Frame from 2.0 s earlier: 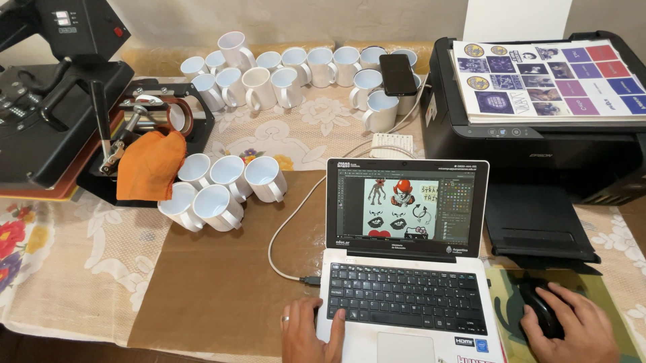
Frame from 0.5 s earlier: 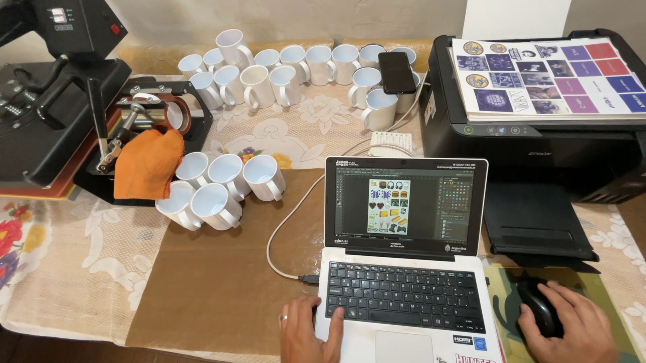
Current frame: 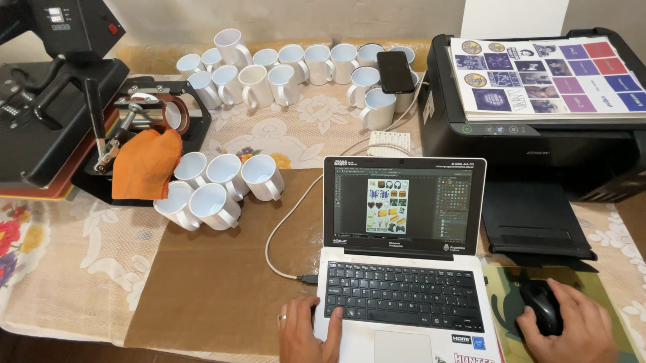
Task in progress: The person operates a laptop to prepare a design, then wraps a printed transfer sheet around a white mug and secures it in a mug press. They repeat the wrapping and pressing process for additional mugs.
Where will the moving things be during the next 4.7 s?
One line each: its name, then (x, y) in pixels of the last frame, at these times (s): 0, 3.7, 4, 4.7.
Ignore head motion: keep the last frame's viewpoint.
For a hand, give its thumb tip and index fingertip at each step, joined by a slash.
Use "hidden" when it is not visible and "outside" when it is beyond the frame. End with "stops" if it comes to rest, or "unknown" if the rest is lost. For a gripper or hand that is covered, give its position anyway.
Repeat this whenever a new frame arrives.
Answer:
orange cloth: (145, 164) (145, 164) (145, 164) (114, 166)
black computer mouse: (541, 307) hidden hidden outside
left hand: (337, 311)/(320, 302) (204, 265)/(199, 268) (160, 327)/(160, 323) (206, 239)/(204, 252)

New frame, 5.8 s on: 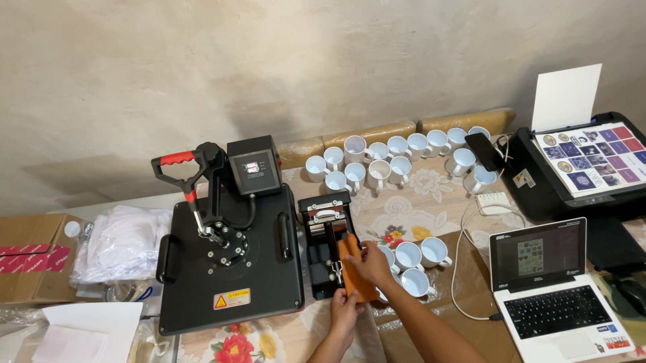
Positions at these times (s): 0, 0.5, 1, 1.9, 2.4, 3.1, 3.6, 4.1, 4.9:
black computer mouse: (633, 296) (633, 296) (633, 296) (633, 296) (633, 296) (625, 309) (626, 308) (643, 301) (643, 301)
white laptop: (546, 284) (546, 284) (546, 284) (524, 288) (526, 290) (540, 293) stops
left hand: (355, 290)/(354, 293) (358, 294)/(349, 301) (384, 311)/(375, 314) (453, 266)/(451, 238) (453, 269)/(448, 239) (427, 347)/(429, 331) unknown
right hand: (345, 255)/(360, 245) (367, 262)/(375, 245) (603, 334)/(611, 333) (557, 351)/(562, 336) (559, 360)/(561, 341) (587, 321)/(605, 302) (589, 320)/(607, 305) (589, 321)/(632, 317) (354, 309)/(355, 288)

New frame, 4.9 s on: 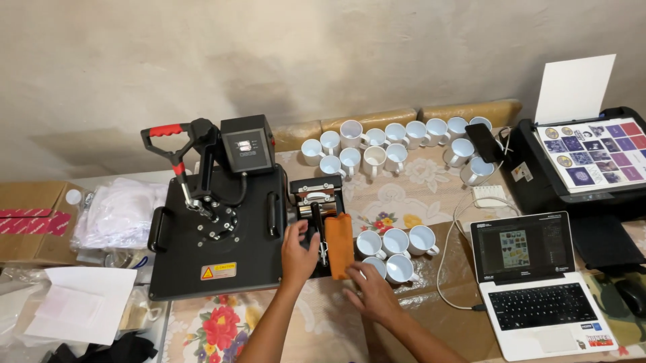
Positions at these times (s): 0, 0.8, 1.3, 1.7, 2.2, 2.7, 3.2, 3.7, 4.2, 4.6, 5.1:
orange cloth: (340, 245) (332, 258) (327, 259) (361, 251) stops
white laptop: (530, 281) (530, 281) (530, 281) (530, 281) (530, 281) (506, 284) (490, 286) (489, 287) (483, 288) (487, 287) (491, 292)
black-handled mug press lever: (317, 221) (310, 213) (305, 220) (304, 213) (317, 215) (285, 228) stops
left hand: (315, 235)/(307, 223) (319, 202)/(310, 208) (309, 209)/(301, 213) (306, 202)/(302, 211) (329, 211)/(310, 204) (436, 237)/(425, 222) (429, 228)/(425, 226) (426, 228)/(426, 229) (421, 231)/(421, 228) (426, 238)/(418, 225) (384, 317)/(383, 306)
right hand: (345, 290)/(346, 270) (349, 275)/(338, 253) (329, 282)/(324, 247) (368, 323)/(372, 291) (468, 351)/(490, 334) (541, 351)/(561, 350) (541, 345)/(559, 345) (543, 343)/(556, 345) (538, 343)/(553, 344) (540, 347)/(566, 348) (472, 359)/(469, 346)

